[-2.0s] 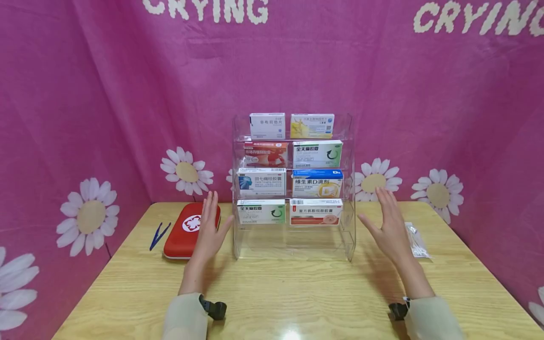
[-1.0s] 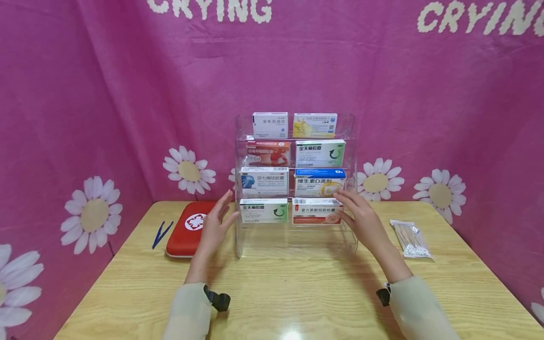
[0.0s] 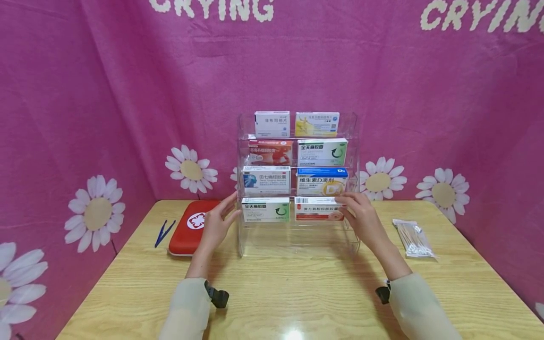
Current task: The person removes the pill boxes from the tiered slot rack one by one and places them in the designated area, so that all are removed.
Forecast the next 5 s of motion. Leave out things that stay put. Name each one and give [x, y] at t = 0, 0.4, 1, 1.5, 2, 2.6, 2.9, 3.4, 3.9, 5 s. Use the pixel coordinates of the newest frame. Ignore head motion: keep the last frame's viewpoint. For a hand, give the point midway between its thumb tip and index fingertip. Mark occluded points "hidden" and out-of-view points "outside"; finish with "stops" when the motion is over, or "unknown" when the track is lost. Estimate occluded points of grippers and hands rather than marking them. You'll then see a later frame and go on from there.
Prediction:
white and red medicine box: [320, 210] [321, 202] [308, 203] [277, 232] [254, 256] [241, 271] [237, 274] [235, 277] stops
right hand: [338, 203] [341, 198] [333, 203] [300, 227] [276, 247] [262, 256] [258, 257] [258, 261] [258, 263] [286, 206]

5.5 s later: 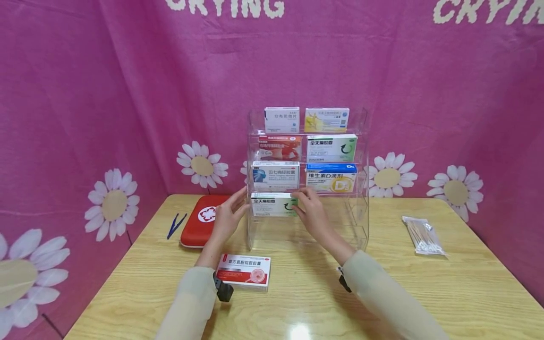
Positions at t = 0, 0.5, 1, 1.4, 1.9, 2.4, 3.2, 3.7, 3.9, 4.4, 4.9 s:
white and green medicine box: [275, 205] [279, 204] [288, 197] [290, 216] [297, 253] [300, 269] [297, 271] stops
right hand: [294, 199] [299, 199] [309, 196] [314, 213] [320, 242] [322, 256] [316, 259] [318, 256] [322, 244] [340, 196] [348, 171]

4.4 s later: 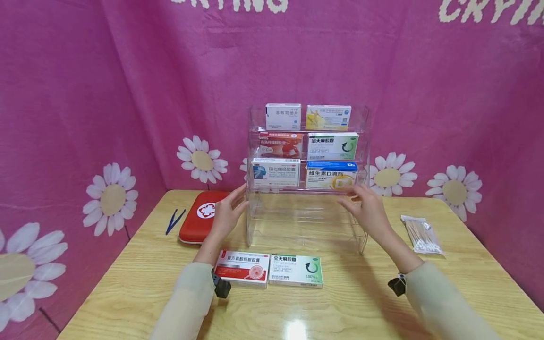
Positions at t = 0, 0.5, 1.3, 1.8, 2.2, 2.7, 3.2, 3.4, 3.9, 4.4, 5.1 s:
blue and orange vitamin D3 box: [332, 177] [331, 176] [330, 170] [330, 157] [308, 201] [277, 274] [254, 302] [245, 306] [231, 305] stops
right hand: [340, 194] [348, 169] [345, 167] [347, 160] [330, 198] [298, 261] [277, 286] [268, 291] [256, 292] [253, 292] [272, 229]

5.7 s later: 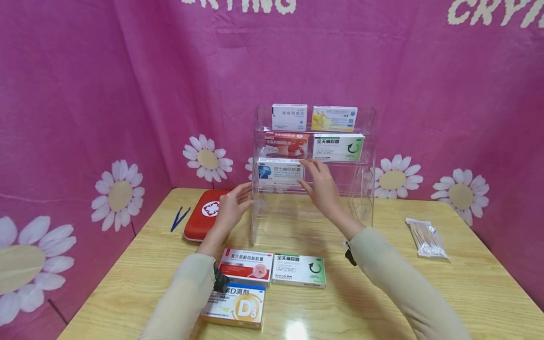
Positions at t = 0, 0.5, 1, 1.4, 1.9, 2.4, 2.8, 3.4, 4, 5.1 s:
white medicine box with blue head picture: [281, 173] [281, 173] [288, 174] [297, 167] [304, 184] [301, 234] [298, 269] [298, 305] [299, 309] [298, 311]
right hand: [301, 171] [300, 168] [307, 169] [317, 165] [326, 185] [327, 231] [325, 262] [324, 290] [322, 293] [331, 245]

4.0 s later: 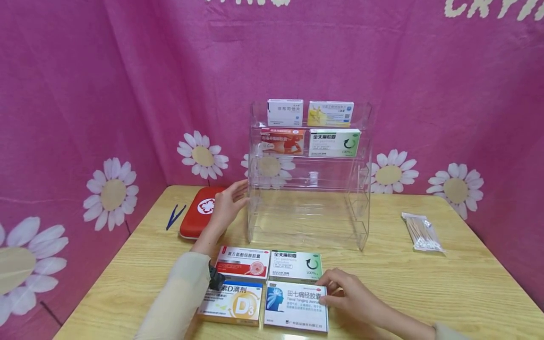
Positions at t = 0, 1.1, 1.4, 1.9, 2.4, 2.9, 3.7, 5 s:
white and green medicine box: [334, 143] [334, 143] [334, 143] [334, 143] [333, 144] [334, 141] [344, 122] [357, 240]
right hand: [319, 289] [328, 241] [340, 186] [351, 143] [348, 139] [349, 137] [365, 124] [376, 233]

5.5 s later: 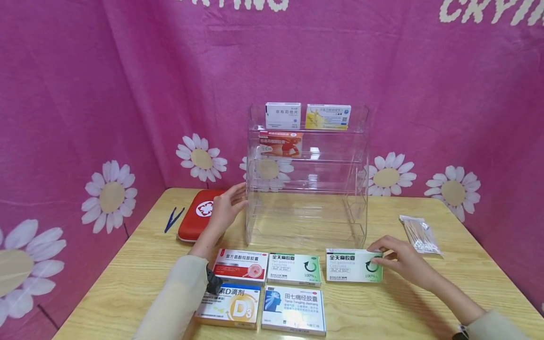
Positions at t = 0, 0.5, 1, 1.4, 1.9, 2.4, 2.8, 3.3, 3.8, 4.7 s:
red-orange medicine box: [280, 144] [280, 144] [280, 144] [280, 144] [280, 144] [280, 144] [280, 144] [281, 144] [299, 135] [373, 188]
right hand: [369, 253] [365, 258] [363, 260] [366, 248] [347, 196] [317, 155] [303, 141] [298, 140] [318, 133] [394, 185]

